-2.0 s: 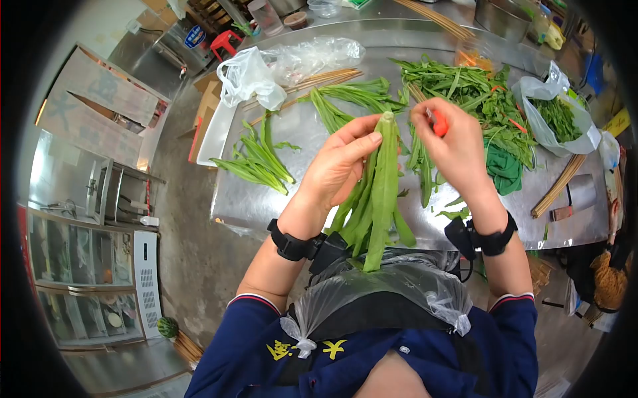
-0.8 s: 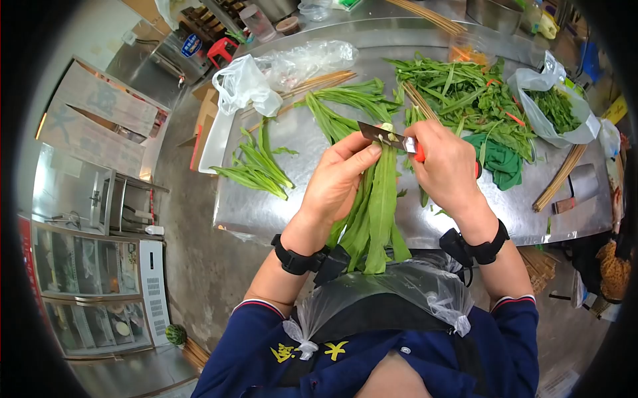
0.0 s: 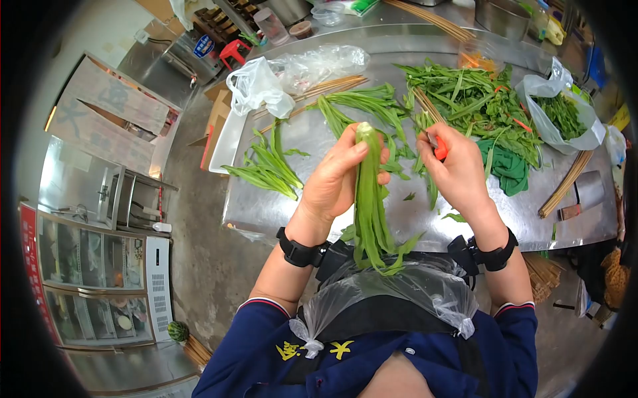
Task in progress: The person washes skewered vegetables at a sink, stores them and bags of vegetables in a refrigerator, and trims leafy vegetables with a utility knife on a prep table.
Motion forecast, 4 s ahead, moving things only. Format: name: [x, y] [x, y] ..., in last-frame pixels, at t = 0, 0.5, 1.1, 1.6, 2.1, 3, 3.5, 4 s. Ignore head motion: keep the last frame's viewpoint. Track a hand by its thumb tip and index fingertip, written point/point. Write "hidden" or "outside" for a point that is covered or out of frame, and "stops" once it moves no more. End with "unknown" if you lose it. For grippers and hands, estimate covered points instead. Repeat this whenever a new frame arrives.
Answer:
orange and black utility knife: [439, 148] [419, 152] [443, 137] [408, 172] [417, 169] [486, 144] [495, 111] [411, 213]
large head of long-leaf lettuce: [372, 199] [370, 198] [369, 190] [359, 187] [365, 196] [314, 198] [280, 101] [330, 179]
single long lettuce leaf: hidden hidden hidden [388, 183] [412, 185] [495, 173] [473, 173] [473, 173]
left hand: [353, 129]/[375, 128] [360, 135]/[388, 134] [330, 122]/[355, 115] [307, 123]/[331, 112] [323, 126]/[358, 123] [315, 126]/[338, 129] [185, 115]/[194, 87] [346, 238]/[340, 233]
right hand: [423, 144]/[429, 137] [419, 150]/[417, 142] [426, 136]/[427, 130] [383, 185]/[385, 177] [389, 168]/[380, 161] [454, 155]/[448, 157] [469, 106]/[469, 94] [388, 213]/[390, 206]

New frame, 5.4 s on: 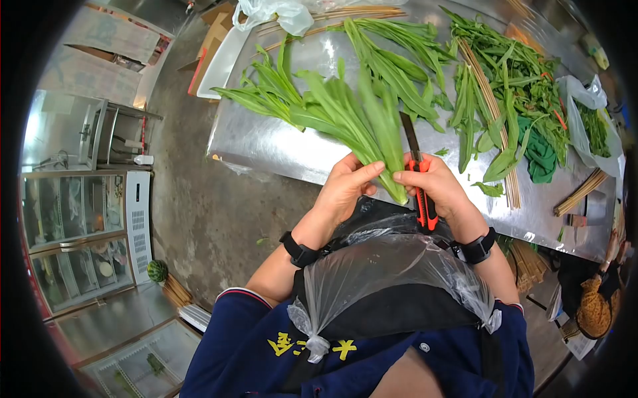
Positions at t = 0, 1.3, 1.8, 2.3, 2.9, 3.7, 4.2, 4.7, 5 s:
orange and black utility knife: [419, 174] [448, 170] [433, 194] [428, 193] [427, 188] [391, 178] [397, 170] [395, 173] [389, 176]
large head of long-leaf lettuce: [364, 129] [354, 126] [359, 127] [356, 127] [357, 128] [340, 138] stops
left hand: [380, 159]/[381, 154] [398, 178]/[396, 159] [400, 178]/[399, 159] [399, 178]/[399, 159] [399, 176]/[399, 161] [366, 170]/[361, 171] [355, 179]/[358, 169] [357, 178]/[358, 166] [352, 177]/[353, 163]
right hand: [396, 175]/[398, 166] [431, 158]/[437, 143] [436, 207]/[434, 175] [437, 208]/[430, 180] [448, 211]/[436, 183] [388, 188]/[396, 176] [376, 181]/[381, 163] [375, 178]/[380, 162] [372, 186]/[376, 172]

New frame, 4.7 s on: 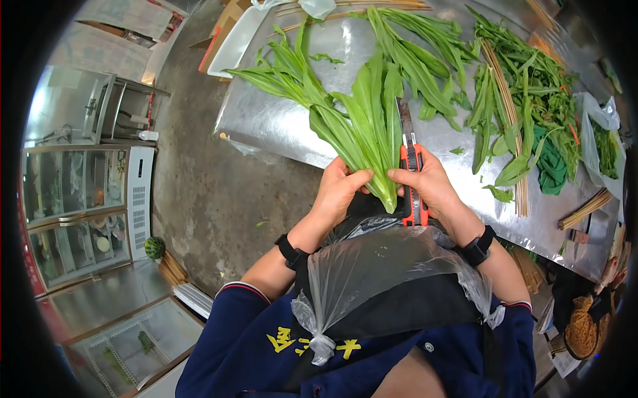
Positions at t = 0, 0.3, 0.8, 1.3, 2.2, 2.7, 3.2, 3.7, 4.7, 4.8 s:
orange and black utility knife: [411, 167] [404, 169] [403, 165] [405, 165] [395, 159] [400, 161] [402, 160] [391, 153] [415, 187] [416, 187]
large head of long-leaf lettuce: [364, 129] [360, 130] [356, 128] [348, 131] [340, 121] [345, 120] [346, 123] [339, 119] [349, 113] [350, 113]
left hand: [371, 168]/[372, 156] [366, 166]/[368, 152] [370, 162]/[369, 153] [365, 161]/[365, 154] [368, 163]/[366, 155] [366, 157]/[362, 140] [364, 155]/[358, 139] [346, 148]/[324, 133] [383, 167]/[380, 151] [383, 167]/[380, 151]
right hand: [390, 170]/[396, 154] [386, 178]/[390, 163] [383, 175]/[388, 162] [383, 171]/[388, 162] [375, 169]/[381, 160] [379, 165]/[383, 158] [379, 166]/[384, 155] [376, 155]/[383, 151] [424, 204]/[419, 173] [424, 204]/[418, 173]

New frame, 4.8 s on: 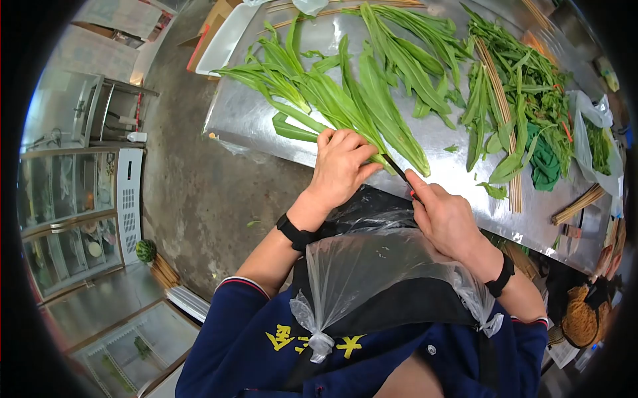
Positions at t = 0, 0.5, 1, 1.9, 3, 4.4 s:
orange and black utility knife: [412, 186] [406, 181] [432, 188] [471, 198] [468, 194] [579, 109]
large head of long-leaf lettuce: [344, 111] [344, 112] [346, 113] [362, 116] [180, 10] [292, 54]
small head of long-leaf lettuce: [405, 62] [405, 62] [405, 62] [405, 62] [405, 62] [488, 118]
left hand: [378, 166]/[375, 150] [375, 165]/[375, 150] [375, 166]/[374, 151] [383, 163]/[400, 156] [261, 17]/[268, 0] [534, 90]/[528, 66]
right hand: [420, 203]/[414, 172] [419, 201]/[409, 169] [427, 208]/[414, 178] [468, 197]/[473, 170] [469, 193]/[471, 171] [561, 85]/[559, 71]

